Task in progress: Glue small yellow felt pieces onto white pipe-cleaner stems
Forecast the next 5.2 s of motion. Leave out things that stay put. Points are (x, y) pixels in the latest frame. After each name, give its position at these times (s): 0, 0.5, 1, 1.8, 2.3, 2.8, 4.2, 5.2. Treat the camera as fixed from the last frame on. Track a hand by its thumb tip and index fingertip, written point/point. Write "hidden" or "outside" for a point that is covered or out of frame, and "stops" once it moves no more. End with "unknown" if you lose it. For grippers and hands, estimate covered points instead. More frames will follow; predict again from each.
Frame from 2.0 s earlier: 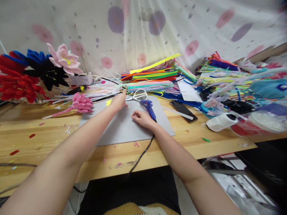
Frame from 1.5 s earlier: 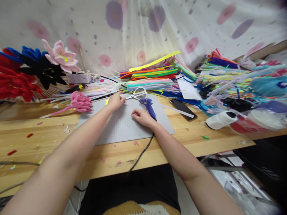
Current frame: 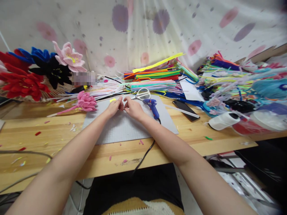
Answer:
short white pipe-cleaner stem: (128, 105) (128, 106) (130, 106) (130, 107) (118, 110) stops
left hand: (122, 97)/(123, 109) (130, 108)/(126, 102) (130, 104)/(129, 97) (127, 107)/(128, 97) (113, 103)/(110, 103) unknown
right hand: (126, 109)/(123, 102) (128, 105)/(132, 103) (136, 115)/(135, 110) (135, 113)/(133, 102) (133, 109)/(133, 107) (129, 110)/(130, 114) (117, 99)/(117, 95) (126, 108)/(122, 103)

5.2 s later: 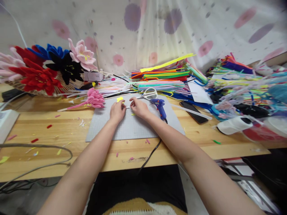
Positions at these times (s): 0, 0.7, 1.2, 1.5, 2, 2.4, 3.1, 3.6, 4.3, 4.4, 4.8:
blue hot glue gun: (160, 105) (160, 105) (160, 105) (160, 105) (160, 105) (160, 105) (160, 105) (160, 105) (156, 105) (151, 107) (146, 110)
left hand: (125, 108)/(126, 101) (124, 108)/(125, 101) (126, 107)/(124, 99) (126, 108)/(123, 99) (121, 107)/(120, 99) (118, 108)/(117, 98) (129, 113)/(130, 113) stops
right hand: (133, 107)/(129, 101) (135, 106)/(131, 100) (134, 108)/(134, 102) (134, 108)/(134, 101) (140, 110)/(138, 103) (138, 111)/(137, 104) (138, 111)/(136, 104) (162, 112)/(168, 113) (151, 107)/(153, 111) (147, 110)/(149, 112) (142, 115)/(142, 112)

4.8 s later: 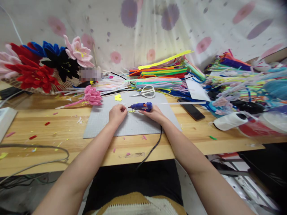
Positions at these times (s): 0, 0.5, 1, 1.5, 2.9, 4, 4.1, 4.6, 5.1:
blue hot glue gun: (143, 107) (143, 107) (143, 107) (146, 106) (153, 101) stops
right hand: (139, 111)/(139, 109) (139, 112)/(139, 109) (140, 112)/(139, 109) (142, 109)/(143, 108) (148, 106)/(151, 105) (135, 113)/(133, 109) (134, 112)/(133, 107) (132, 113)/(131, 108) (130, 112)/(132, 105)

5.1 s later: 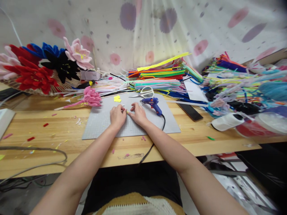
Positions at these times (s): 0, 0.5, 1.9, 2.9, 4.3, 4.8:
short white pipe-cleaner stem: (124, 108) (126, 110) stops
left hand: (125, 110)/(125, 111) (126, 109)/(125, 110) (126, 110)/(127, 112) (128, 109)/(123, 105) stops

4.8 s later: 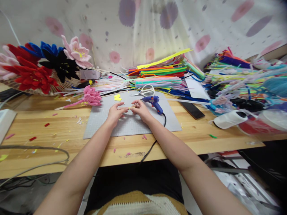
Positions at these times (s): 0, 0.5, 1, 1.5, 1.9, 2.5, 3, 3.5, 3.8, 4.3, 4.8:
left hand: (130, 108)/(125, 103) (131, 109)/(124, 103) (129, 106)/(124, 103) (130, 107)/(124, 102) (129, 106)/(120, 102) (129, 106)/(119, 104) (128, 105)/(122, 104) (129, 107)/(121, 104) (129, 106)/(119, 104) (129, 106)/(119, 104) (130, 106)/(123, 103)

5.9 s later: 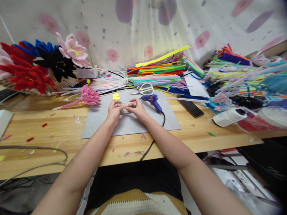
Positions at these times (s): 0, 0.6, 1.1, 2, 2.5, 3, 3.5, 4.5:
left hand: (127, 105)/(121, 103) (127, 104)/(118, 103) (127, 105)/(117, 104) (127, 104)/(118, 103) (126, 105)/(117, 103) (124, 104)/(116, 104) (125, 105)/(118, 104) (119, 103)/(115, 102)
right hand: (126, 108)/(131, 102) (128, 108)/(131, 102) (126, 109)/(129, 103) (126, 108)/(131, 103) (127, 108)/(131, 102) (127, 106)/(131, 102) (127, 108)/(131, 102) (134, 107)/(132, 106)

